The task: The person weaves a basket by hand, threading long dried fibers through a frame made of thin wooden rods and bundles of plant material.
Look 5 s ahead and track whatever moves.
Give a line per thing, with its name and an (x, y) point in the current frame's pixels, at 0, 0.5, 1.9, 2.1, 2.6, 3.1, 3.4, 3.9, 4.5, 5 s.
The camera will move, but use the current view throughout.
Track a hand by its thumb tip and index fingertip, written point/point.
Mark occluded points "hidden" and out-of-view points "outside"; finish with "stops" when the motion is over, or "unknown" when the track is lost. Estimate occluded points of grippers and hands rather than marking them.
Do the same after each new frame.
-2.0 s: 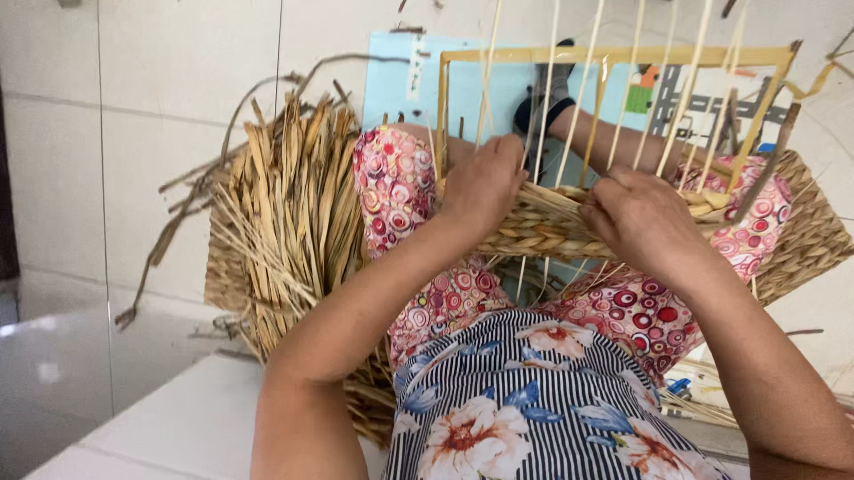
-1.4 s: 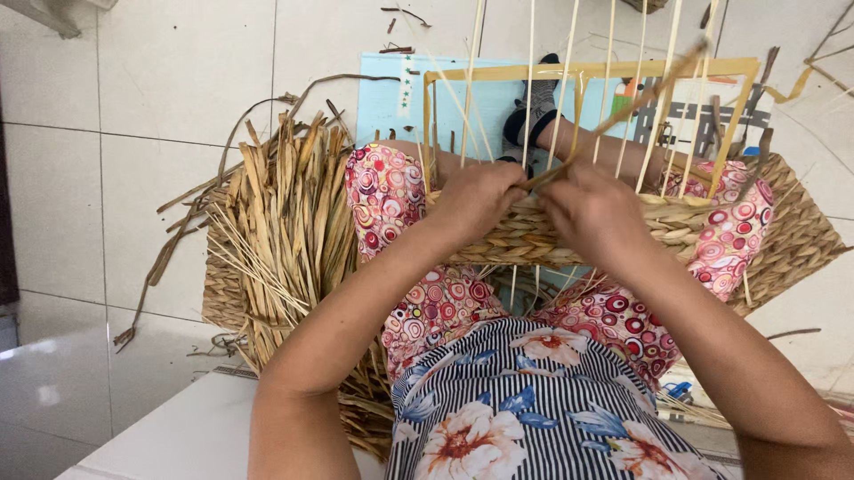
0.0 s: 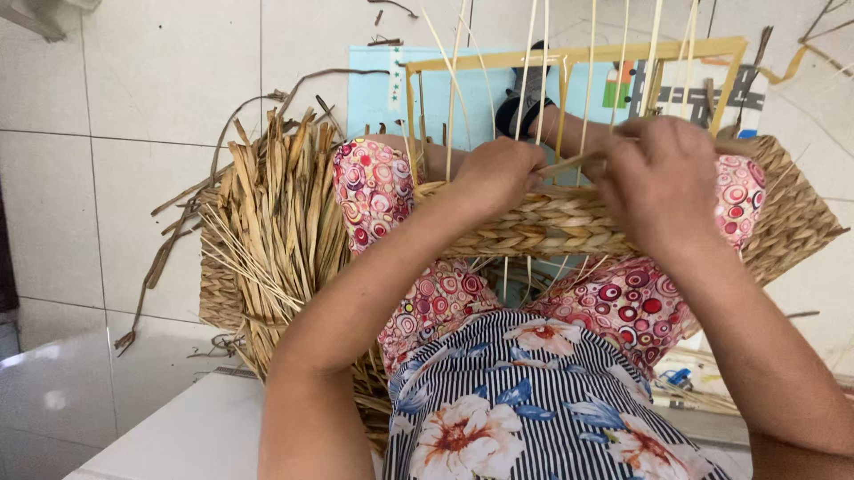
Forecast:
woven basket on yellow frame: (567, 200) (557, 201) (558, 197) (559, 194) (579, 189) (581, 192) (567, 188) (587, 181) (562, 190) (545, 198)
tan dried fiber strand: hidden (608, 157) (601, 153) (576, 194) (593, 232) (612, 236) stops
golden dried fiber strand: hidden hidden hidden hidden hidden hidden hidden (342, 185) (340, 178) (557, 228)
brown dried fiber strand: hidden hidden (622, 136) (616, 139) (559, 100) (667, 179) (634, 184) (657, 176) hidden hidden
left hand: (536, 182)/(533, 177) (524, 184)/(524, 179) (552, 175)/(544, 169) (552, 172)/(543, 169) (553, 164)/(555, 163) (480, 173)/(485, 150) (318, 202)/(320, 199) (339, 209)/(343, 204) (338, 190)/(336, 185) (485, 256)/(493, 234)
right hand: (597, 170)/(610, 152) (589, 148)/(564, 180) (583, 185)/(585, 171) (569, 213)/(579, 225) (569, 136)/(587, 122) (631, 189)/(637, 185) (674, 192)/(677, 182) (731, 194)/(719, 200) (660, 203)/(655, 206) (601, 208)/(600, 181)

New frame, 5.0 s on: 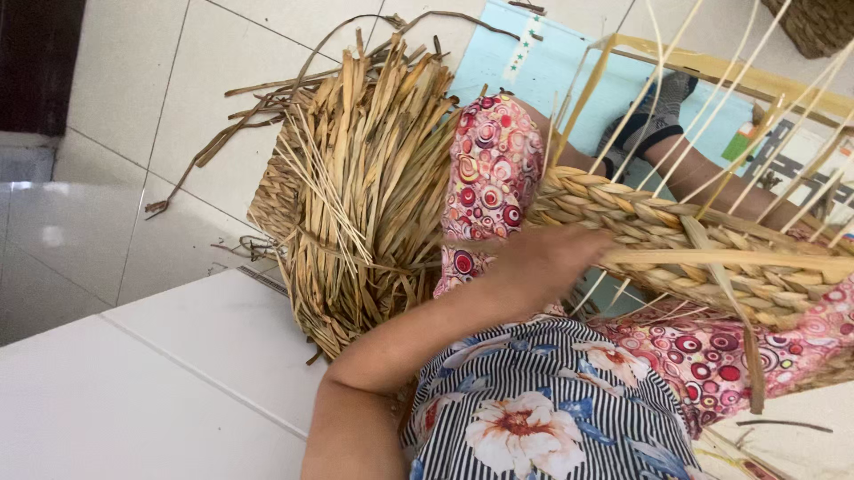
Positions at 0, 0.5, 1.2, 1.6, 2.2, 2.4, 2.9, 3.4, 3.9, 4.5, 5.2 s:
woven basket on yellow frame: (687, 224) (706, 221) (667, 223) (666, 221) (678, 220) (678, 216) (683, 214) (664, 219) stops
tan dried fiber strand: (727, 287) (727, 287) (727, 287) (727, 287) (727, 287) (727, 287) (761, 199) hidden hidden hidden hidden
golden dried fiber strand: (694, 257) (756, 221) (773, 229) (781, 235) (709, 237) (728, 237) (735, 233) (695, 275) (713, 326) (755, 235) (821, 225)
left hand: (599, 258)/(617, 240) (669, 216)/(671, 205) (653, 187)/(664, 179) (649, 193)/(653, 189) (661, 200)/(664, 195) (686, 194)/(693, 192) (686, 208)/(689, 202) (689, 207)/(690, 200) (686, 212)/(679, 213) (695, 234)/(703, 223) (711, 221)/(704, 212)
right hand: (754, 255)/(763, 227) (806, 282)/(805, 265) (678, 206)/(683, 204) (675, 217)/(670, 208) (721, 253)/(732, 258) (768, 256)/(774, 238) (748, 234)/(746, 226) (756, 233)/(732, 240) (753, 254)/(768, 257) (793, 257)/(798, 240) (742, 225)/(739, 224)

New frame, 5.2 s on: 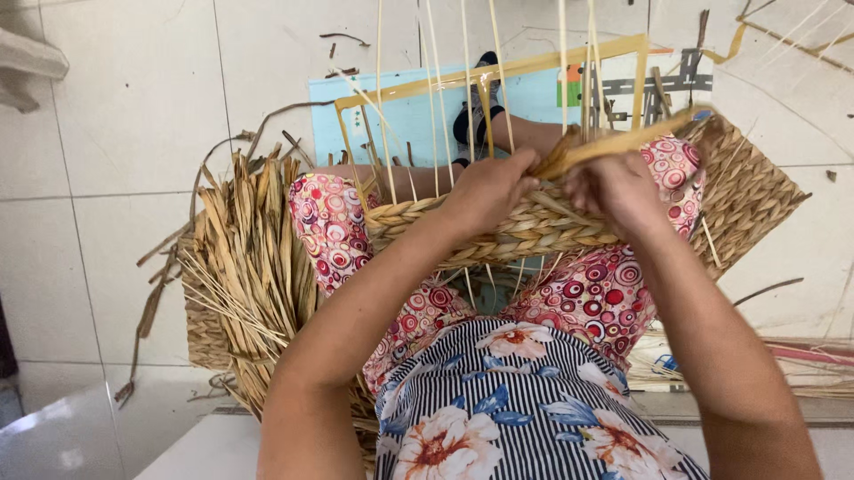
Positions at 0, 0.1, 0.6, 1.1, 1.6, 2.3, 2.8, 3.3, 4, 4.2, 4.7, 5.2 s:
woven basket on yellow frame: (500, 193) (499, 193) (494, 189) (496, 188) (491, 192) (491, 195) (489, 193) (487, 190) (486, 194) (484, 190) stops
golden dried fiber strand: (621, 140) (598, 145) (589, 150) (571, 184) (595, 209) (593, 210) (594, 204) (601, 201) (643, 142) (641, 136) (624, 153) (643, 164)
brown dried fiber strand: hidden hidden (588, 270) (591, 201) (604, 97) (602, 177) (602, 163) (605, 177) (600, 198) (599, 204) (596, 220) (621, 229)
left hand: (536, 181)/(529, 176) (543, 173)/(544, 173) (539, 172)/(536, 175) (552, 170)/(554, 169) (558, 179)/(554, 173) (559, 170)/(551, 182) (553, 167)/(550, 140) (548, 161)/(550, 133) (567, 172)/(568, 167) (570, 166)/(567, 162) (567, 181)/(566, 170) (569, 167)/(576, 161)
right hand: (571, 167)/(569, 167) (590, 182)/(573, 200) (568, 189)/(567, 165) (574, 225)/(584, 210) (573, 167)/(562, 140) (617, 172)/(622, 174) (614, 169)/(620, 145) (628, 193)/(637, 195) (597, 186)/(603, 178) (580, 201)/(587, 198) (587, 149)/(575, 147) (710, 153)/(698, 143)

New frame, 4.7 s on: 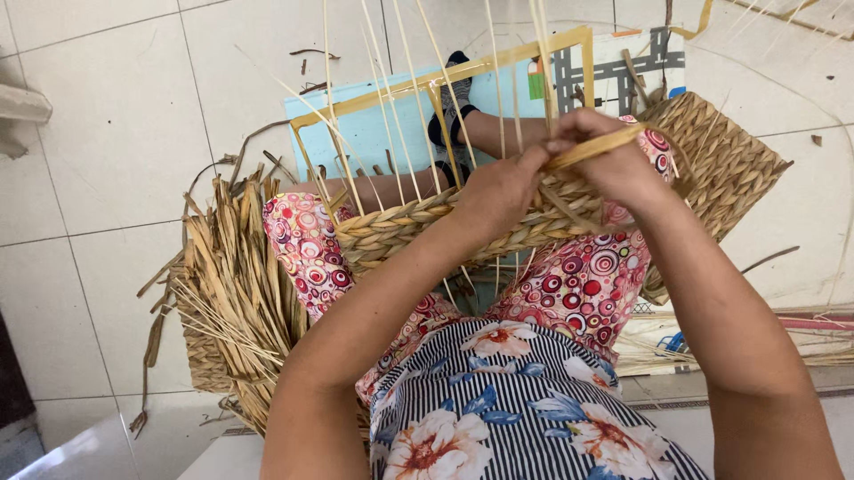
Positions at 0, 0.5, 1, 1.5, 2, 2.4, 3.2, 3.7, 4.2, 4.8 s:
golden dried fiber strand: (594, 144) (615, 154) (600, 160) (636, 172) hidden hidden (590, 191) (615, 166) (643, 138) (582, 63)
brown dried fiber strand: (574, 213) (601, 221) (604, 222) (574, 217) (589, 144) (607, 92) hidden hidden hidden hidden
left hand: (541, 178)/(539, 166) (543, 164)/(549, 157) (559, 163)/(560, 142) (550, 171)/(553, 167) (563, 162)/(575, 142) (554, 172)/(553, 159) (563, 158)/(558, 158) (570, 157)/(568, 137) (577, 153)/(579, 150) (569, 169)/(577, 151)
right hand: (556, 144)/(545, 143) (671, 139)/(657, 130) (588, 171)/(599, 167) (546, 224)/(544, 217) (591, 154)/(596, 142) (564, 158)/(551, 136) (595, 164)/(599, 154) (596, 175)/(606, 173) (589, 188)/(590, 182) (596, 125)/(603, 128)

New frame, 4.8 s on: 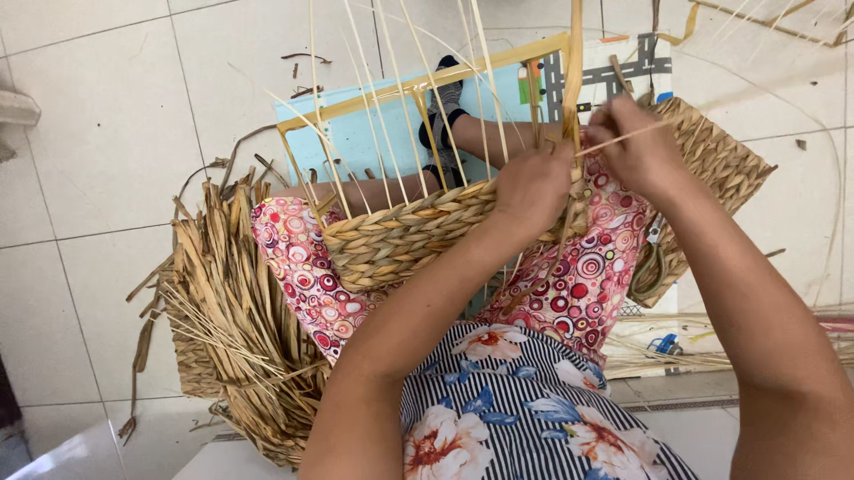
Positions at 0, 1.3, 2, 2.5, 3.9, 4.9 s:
woven basket on yellow frame: (447, 197) (445, 192) (441, 190) (444, 187) (557, 171) (489, 177)
golden dried fiber strand: (574, 67) (540, 44) (591, 163) (665, 127) hidden hidden
left hand: (563, 171)/(571, 154) (556, 158)/(550, 140) (557, 161)/(551, 144) (558, 158)/(551, 152) (358, 212)/(355, 204) (243, 320)/(246, 331)
right hand: (589, 127)/(597, 131) (612, 156)/(607, 157) (636, 150)/(639, 146) (774, 85)/(754, 89) (664, 165)/(659, 167) (574, 183)/(576, 179)

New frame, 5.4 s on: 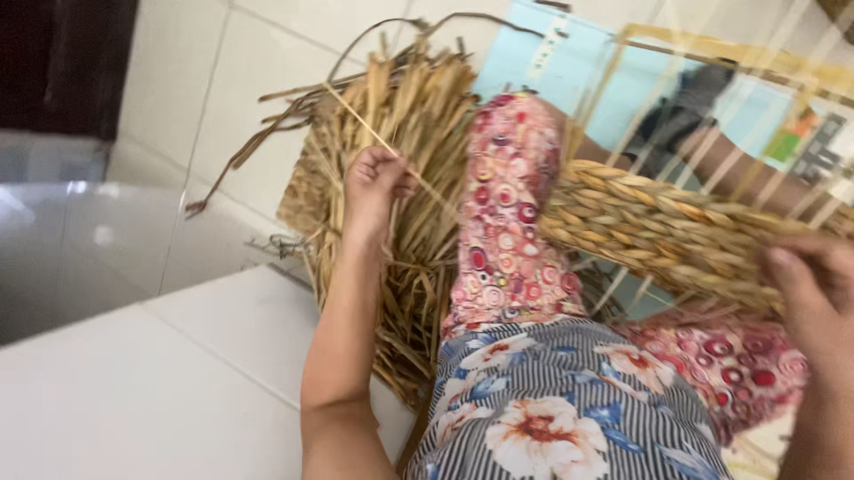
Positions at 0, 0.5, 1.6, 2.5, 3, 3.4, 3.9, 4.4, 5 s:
woven basket on yellow frame: (701, 211) (669, 197) (725, 223) (666, 191) (660, 189) (649, 187) (641, 187) (659, 191) (642, 191)
golden dried fiber strand: hidden outside outside outside outside outside outside (802, 282) (794, 297)
brown dried fiber strand: hidden (796, 268) hidden (808, 323) (807, 327) (821, 293) (821, 293) (822, 260) outside
thin pale wooden rod: (390, 149) (733, 157) hidden outside outside outside outside outside (836, 101)
left hand: (405, 164)/(402, 160) (754, 167)/(751, 152) (379, 149)/(350, 135) outside outside/(846, 185) (841, 203)/(834, 185) (832, 204)/(829, 184) (807, 232)/(822, 187) (807, 206)/(802, 199)
right hand: (768, 255)/(768, 257) (796, 289)/(792, 279) outside (815, 294)/(808, 295) (807, 287)/(802, 269) outside outside (833, 275)/outside (848, 223)/(831, 226)

